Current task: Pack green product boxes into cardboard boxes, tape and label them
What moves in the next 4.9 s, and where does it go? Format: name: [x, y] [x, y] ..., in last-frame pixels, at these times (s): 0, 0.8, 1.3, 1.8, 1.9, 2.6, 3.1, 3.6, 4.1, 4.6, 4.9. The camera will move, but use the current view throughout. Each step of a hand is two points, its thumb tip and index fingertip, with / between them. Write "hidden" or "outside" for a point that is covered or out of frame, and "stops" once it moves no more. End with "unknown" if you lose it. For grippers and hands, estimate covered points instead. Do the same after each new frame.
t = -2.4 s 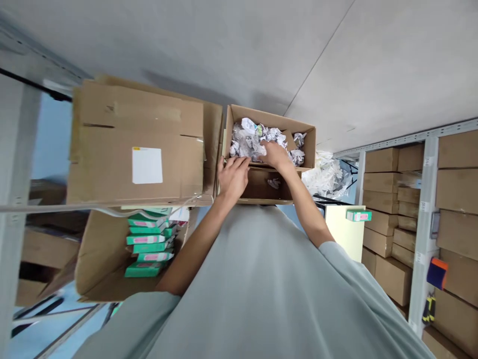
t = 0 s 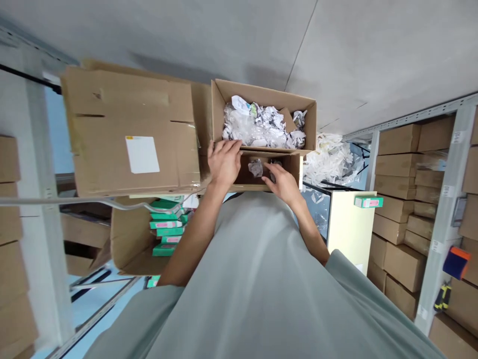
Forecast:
small cardboard shipping box: [258, 172] [253, 176] [288, 208] [334, 248] [342, 252] [369, 252] [374, 254] stops
green and pink product box: [369, 201] [369, 201] [369, 201] [369, 201] [369, 201] [369, 201] [369, 201] [369, 204] [380, 249] [338, 235] [334, 232]
crumpled white paper ball: [256, 168] [347, 234] stops
left hand: [240, 152]/[245, 143] [228, 186]/[211, 169] [258, 210]/[264, 195] [311, 234]/[321, 221] [323, 237]/[332, 225] [362, 240]/[367, 231] [373, 221]/[371, 202] [370, 215]/[366, 206] [392, 256]/[398, 249] [355, 242]/[358, 241] [356, 243]/[356, 241]
right hand: [265, 177]/[262, 164] [291, 186]/[293, 189] [318, 233]/[314, 239] [356, 286]/[343, 285] [361, 289]/[348, 286] [376, 283]/[367, 279] [377, 282]/[367, 279] [377, 289]/[370, 287] [375, 278]/[375, 279] [362, 271]/[365, 269] [364, 271]/[367, 268]

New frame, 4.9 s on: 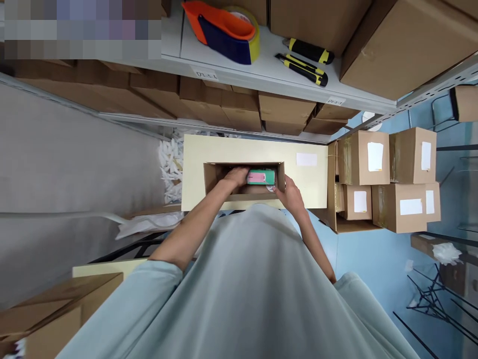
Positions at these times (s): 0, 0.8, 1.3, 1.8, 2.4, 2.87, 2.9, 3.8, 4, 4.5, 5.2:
small cardboard shipping box: [245, 182] [247, 181] [249, 196] [151, 295] outside outside outside outside stops
green and pink product box: [261, 177] [120, 347] stops
left hand: [247, 182]/[254, 171] [209, 191]/[204, 191] [208, 210]/[208, 209] [113, 345]/[121, 337] outside outside outside outside outside outside outside
right hand: [274, 188]/[278, 176] [279, 188]/[281, 186] [282, 200]/[289, 208] [189, 279]/[217, 266] outside outside outside outside outside outside outside

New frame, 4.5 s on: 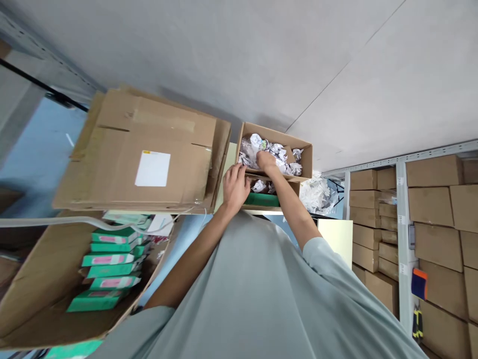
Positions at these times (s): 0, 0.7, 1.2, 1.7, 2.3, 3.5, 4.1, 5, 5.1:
clear bubble wrap piece: [252, 155] [284, 178] [271, 192] [261, 194] [254, 191] stops
clear plastic wrap piece: hidden hidden hidden hidden hidden [287, 182] [277, 193] [278, 231] [278, 231]
left hand: [247, 179]/[249, 166] [278, 196]/[274, 167] [268, 193]/[275, 183] [261, 194]/[266, 187] [263, 179]/[266, 173] [282, 188]/[279, 177] [269, 198]/[272, 192] [235, 209]/[231, 208] [235, 214]/[231, 212]
right hand: [259, 161]/[260, 157] [292, 183]/[292, 188] [282, 194]/[283, 200] [279, 193]/[273, 187] [288, 173]/[284, 170] [299, 178]/[298, 186] [288, 197]/[286, 198] [291, 214]/[289, 221] [291, 221]/[288, 228]

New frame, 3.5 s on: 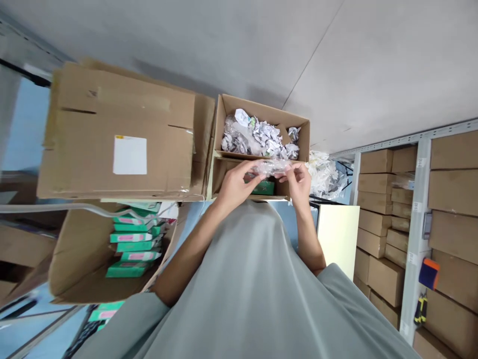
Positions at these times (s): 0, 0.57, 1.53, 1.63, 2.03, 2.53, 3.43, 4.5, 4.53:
small cardboard shipping box: [252, 179] [252, 179] [252, 187] [254, 191] [294, 232] [340, 263] [369, 270] [364, 265] [364, 265]
clear plastic wrap piece: [272, 168] [266, 179] [284, 212] stops
left hand: [264, 175]/[264, 161] [256, 185]/[262, 179] [219, 197]/[216, 196] [218, 203]/[217, 201] [265, 222]/[266, 215] [326, 243]/[325, 235] [361, 250]/[358, 242] [358, 254]/[365, 245] [358, 253]/[364, 246]
right hand: [284, 164]/[287, 172] [279, 184]/[278, 185] [285, 202]/[283, 209] [284, 210]/[282, 217] [306, 257]/[298, 266] [334, 284]/[324, 287] [359, 290]/[356, 284] [352, 274]/[357, 282] [351, 274]/[357, 282]

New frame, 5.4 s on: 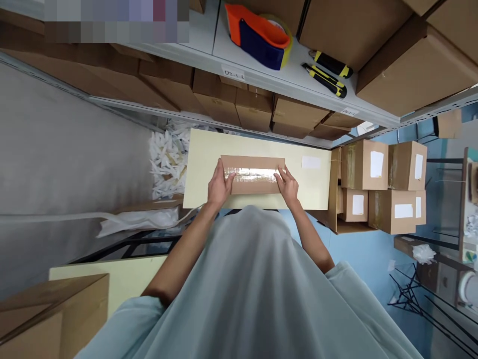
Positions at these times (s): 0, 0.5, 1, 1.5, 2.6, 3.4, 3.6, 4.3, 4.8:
orange and blue tape dispenser: [258, 37] [258, 37] [258, 37] [258, 37] [260, 161] [242, 176] [245, 176] [261, 195] [264, 178]
left hand: [235, 173]/[224, 159] [232, 172]/[221, 157] [240, 172]/[234, 158] [236, 113]/[244, 99] [248, 177]/[251, 173] [203, 171]/[213, 163] [203, 175]/[213, 174] [201, 185]/[207, 185] [217, 171]/[218, 178]
right hand: [276, 174]/[276, 167] [275, 174]/[276, 166] [282, 177]/[282, 171] [274, 79]/[276, 60] [253, 174]/[257, 163] [240, 192]/[249, 181] [245, 193]/[254, 186] [263, 206]/[278, 201] [265, 184]/[278, 182]

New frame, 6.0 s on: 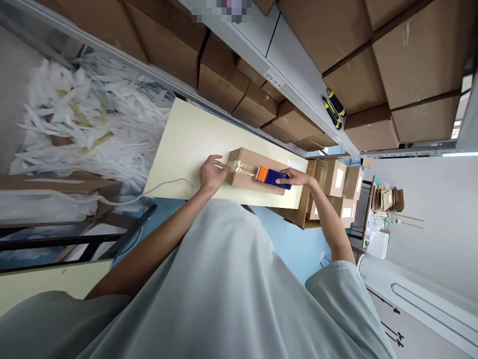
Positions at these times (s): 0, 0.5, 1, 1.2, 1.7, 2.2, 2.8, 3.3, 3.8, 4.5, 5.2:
small cardboard shipping box: [257, 172] [257, 172] [257, 172] [257, 172] [257, 172] [257, 172] [257, 172] [257, 172] [260, 172] [259, 174] [247, 162]
orange and blue tape dispenser: [273, 177] [273, 175] [282, 177] [305, 183] [293, 184] [293, 185] [306, 94] [294, 67] [302, 71] stops
left hand: [231, 164]/[226, 160] [240, 164]/[237, 164] [239, 160]/[232, 162] [234, 161]/[231, 162] [230, 163]/[227, 161] unknown
right hand: [274, 184]/[280, 182] [276, 184]/[280, 183] [288, 185]/[289, 185] [313, 189]/[310, 190] [296, 188]/[299, 189] [294, 189]/[294, 190] [313, 116]/[311, 109] [309, 86]/[307, 72] [279, 179]/[288, 174] [281, 176]/[278, 181] [268, 193]/[262, 185]

